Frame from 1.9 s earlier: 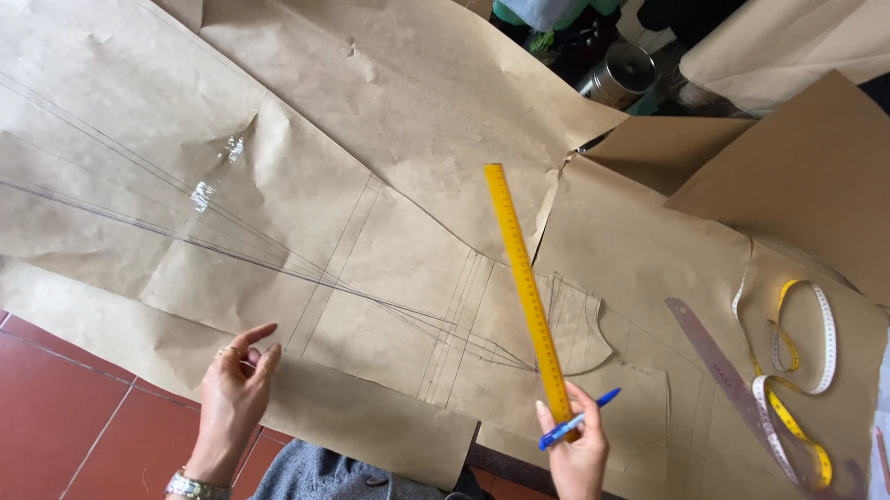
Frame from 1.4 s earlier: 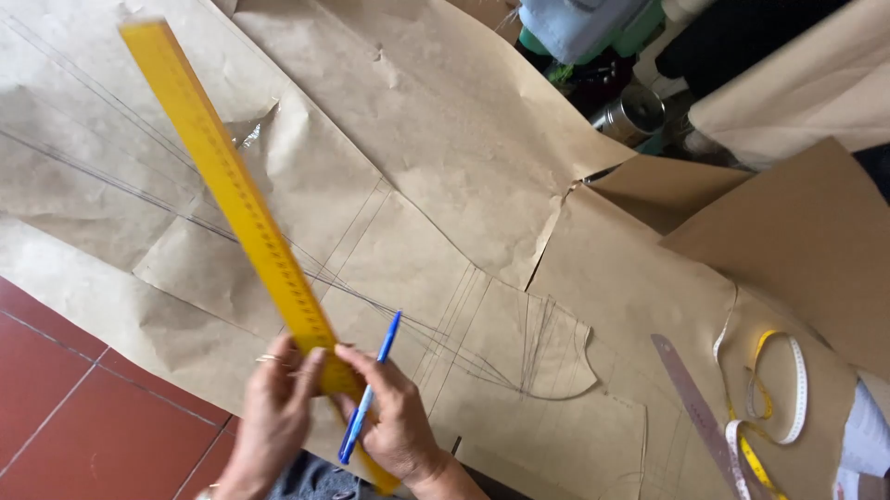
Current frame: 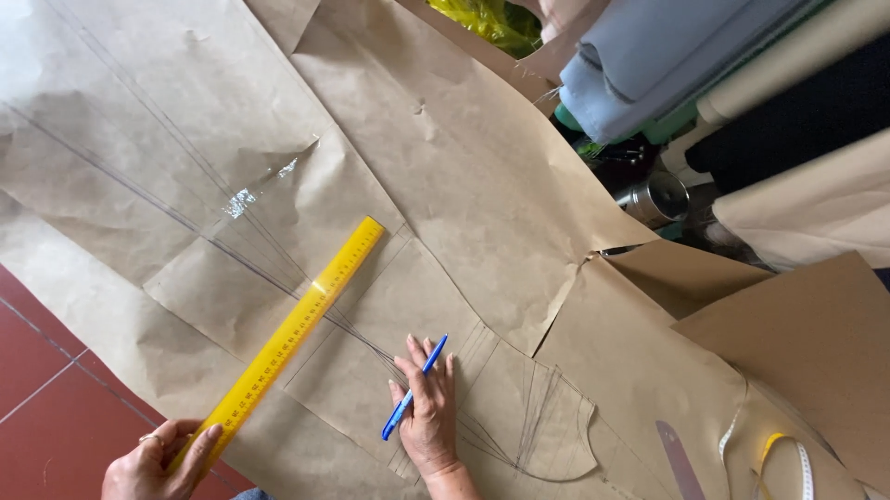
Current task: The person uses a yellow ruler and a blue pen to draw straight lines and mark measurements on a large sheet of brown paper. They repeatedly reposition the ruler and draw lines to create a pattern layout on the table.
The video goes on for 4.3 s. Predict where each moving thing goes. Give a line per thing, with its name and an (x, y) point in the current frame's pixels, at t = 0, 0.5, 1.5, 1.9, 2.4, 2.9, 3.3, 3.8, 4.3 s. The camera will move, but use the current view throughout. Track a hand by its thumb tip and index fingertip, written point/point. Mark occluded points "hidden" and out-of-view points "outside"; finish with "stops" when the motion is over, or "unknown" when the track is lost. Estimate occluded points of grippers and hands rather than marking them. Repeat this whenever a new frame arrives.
yellow straight ruler: (278, 350) (303, 342) (294, 338) (294, 338) (302, 348) (267, 386) (264, 384) (293, 328) (340, 332)
blue pen: (414, 387) (415, 387) (414, 388) (414, 387) (416, 387) (421, 380) (417, 379) (501, 434) outside
cut brown paper pattern piece: (334, 312) (334, 312) (334, 312) (334, 312) (334, 312) (334, 312) (334, 312) (334, 312) (420, 371)
left hand: (216, 431)/(212, 430) (241, 416)/(231, 415) (233, 413)/(222, 415) (234, 414)/(224, 415) (239, 415)/(228, 417) (247, 410)/(234, 404) (245, 412)/(229, 406) (229, 402)/(219, 395) (286, 412)/(274, 401)
right hand: (395, 384)/(395, 361) (394, 381)/(394, 364) (394, 381)/(393, 365) (395, 380)/(394, 365) (396, 382)/(395, 365) (395, 377)/(396, 362) (393, 377)/(394, 360) (479, 421)/(485, 405) outside

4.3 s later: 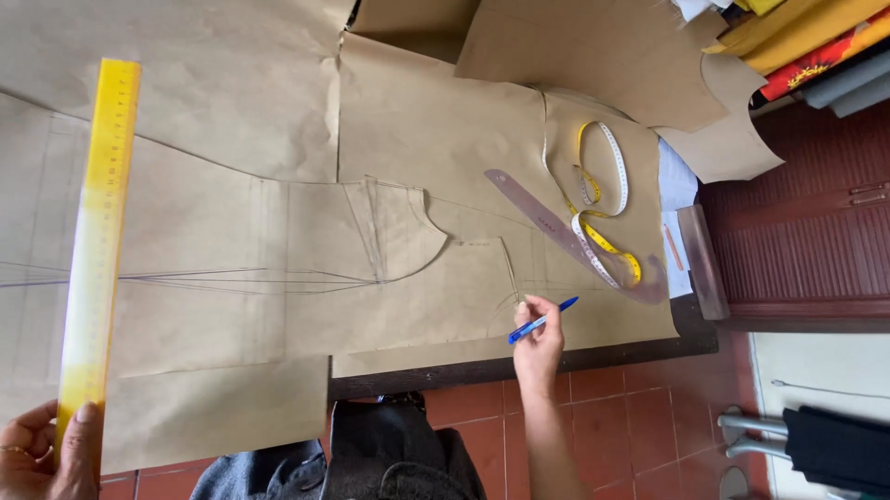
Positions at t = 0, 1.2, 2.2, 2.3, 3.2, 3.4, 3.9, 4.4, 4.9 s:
yellow straight ruler: (92, 292) (364, 355) (353, 360) (418, 337) (444, 370) (448, 383) (456, 381) stops
blue pen: (542, 319) (526, 277) (431, 398) (432, 399) (592, 217) (560, 187) (527, 179) stops
cut brown paper pattern piece: (209, 271) (280, 298) (250, 297) (265, 292) (329, 299) stops
left hand: (88, 404)/(70, 403) (417, 404)/(378, 418) (397, 431)/(361, 440) (439, 406)/(412, 400) (454, 394)/(428, 370) (457, 393)/(434, 369) (462, 398)/(441, 368) (460, 392)/(441, 367) (461, 390)/(443, 367)
right hand: (522, 308)/(527, 299) (506, 289)/(509, 277) (423, 407)/(420, 405) (430, 406)/(424, 407) (595, 214)/(561, 208) (543, 190)/(535, 180) (506, 180)/(500, 177) stops

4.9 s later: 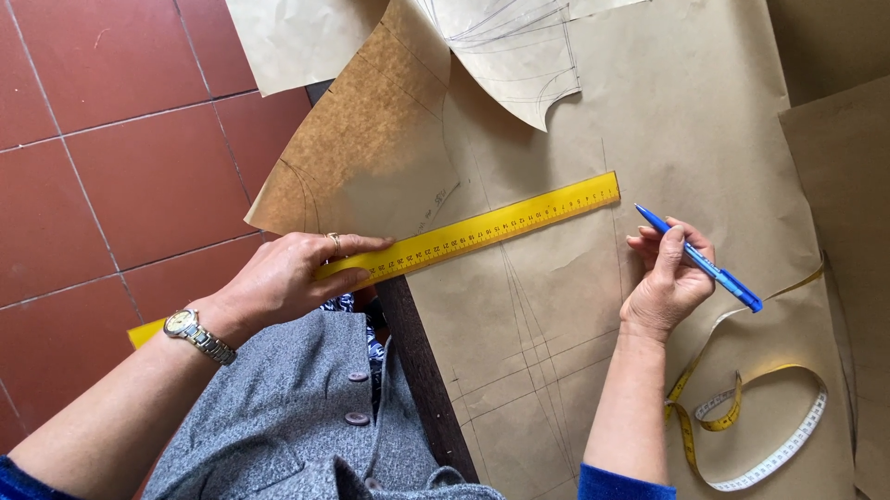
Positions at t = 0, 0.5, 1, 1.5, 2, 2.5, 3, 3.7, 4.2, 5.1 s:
yellow straight ruler: (382, 262) (380, 262) (401, 256) (393, 262) (393, 261) (394, 263) (420, 260) (452, 245) (450, 250) (484, 238)
blue pen: (698, 257) (694, 250) (666, 234) (643, 233) (642, 232) (649, 234) (645, 242) (707, 236) (692, 228) (737, 331)
left hand: (364, 274)/(388, 243) (365, 276)/(386, 244) (357, 278)/(377, 243) (366, 278)/(385, 245) (365, 276)/(385, 243) (408, 263)/(407, 264) (511, 224)/(575, 212) (512, 218)/(597, 196) (508, 220)/(590, 197) (501, 235)/(536, 186)
right hand: (680, 228)/(675, 223) (680, 224)/(669, 221) (657, 214)/(645, 197) (627, 212)/(620, 205) (627, 210)/(619, 206) (634, 211)/(630, 205) (634, 219)/(629, 211) (694, 215)/(677, 206) (674, 210)/(659, 202) (721, 299)/(699, 287)

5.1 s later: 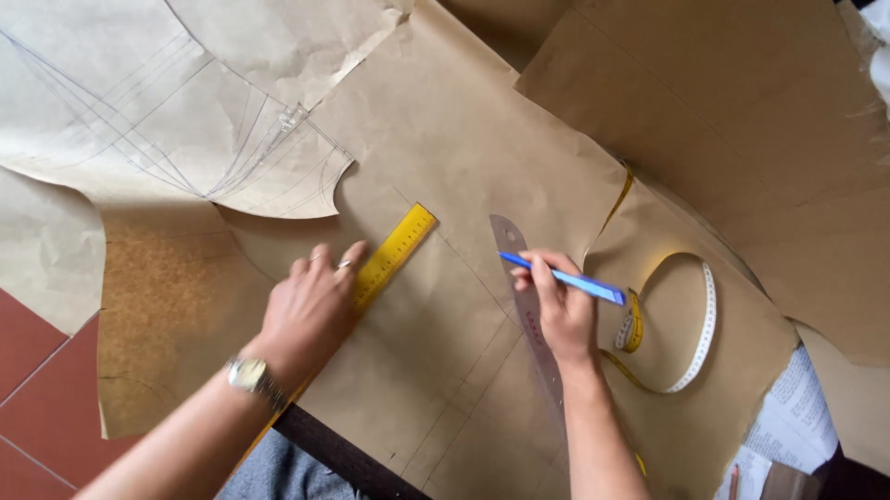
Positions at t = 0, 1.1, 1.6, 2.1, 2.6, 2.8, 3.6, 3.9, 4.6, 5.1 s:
yellow straight ruler: (341, 317) (471, 412) (491, 496) (462, 494) (440, 479) (437, 498) (424, 490) stops
blue pen: (562, 278) outside outside outside outside outside stops
cut brown paper pattern piece: (167, 167) (167, 167) (177, 209) (95, 187) (146, 258) stops
left hand: (355, 305)/(359, 248) (259, 347)/(220, 310) (260, 323)/(279, 303) (99, 239)/(42, 206) (290, 385)/(241, 311) (294, 407)/(255, 335) (282, 406)/(281, 366) stops
right hand: (535, 261)/(518, 258) outside/(542, 490) outside outside outside outside outside stops

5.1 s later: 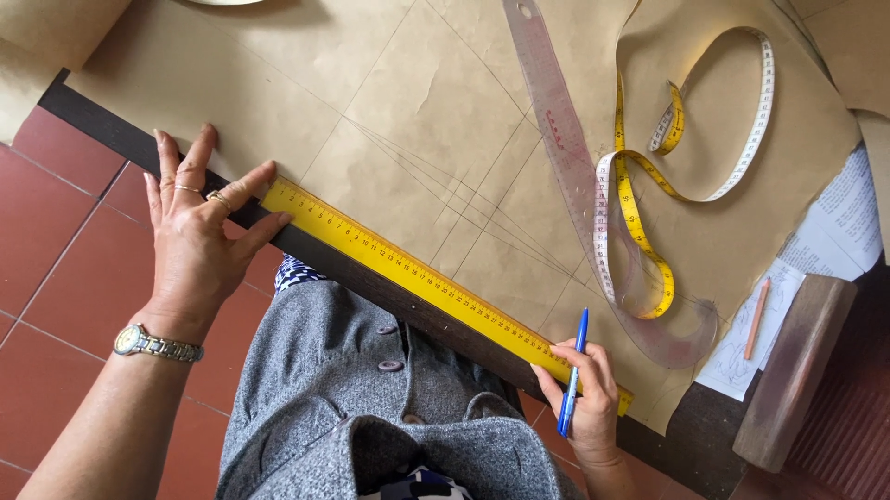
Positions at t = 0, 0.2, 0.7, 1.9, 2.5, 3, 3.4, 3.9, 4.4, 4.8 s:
yellow straight ruler: (445, 294) (445, 296) (406, 289) (448, 306) (484, 208) (528, 140) (528, 137) (538, 136) (546, 137) (548, 135)
blue pen: (573, 372) (583, 362) (297, 124) (593, 217) (605, 261) (609, 207) (609, 212) (596, 195) stops
yellow and white tape measure: (665, 160) (665, 160) (665, 160) (672, 156) (697, 155) stops
translucent curved ruler: (576, 178) (576, 178) (576, 178) (569, 175) (621, 153) stops
left hand: (283, 218)/(271, 171) (288, 218)/(283, 194) (325, 266)/(317, 243) (365, 276)/(369, 231) (412, 172)/(379, 147) (404, 94)/(414, 47) (407, 89)/(421, 54) (414, 92)/(435, 56) stops
right hand: (536, 366)/(554, 347) (553, 349)/(562, 336) (261, 143)/(259, 150) (562, 213)/(573, 185) (556, 271)/(574, 229) (569, 202)/(579, 177) (574, 200)/(585, 184) (564, 181)/(579, 165) stops

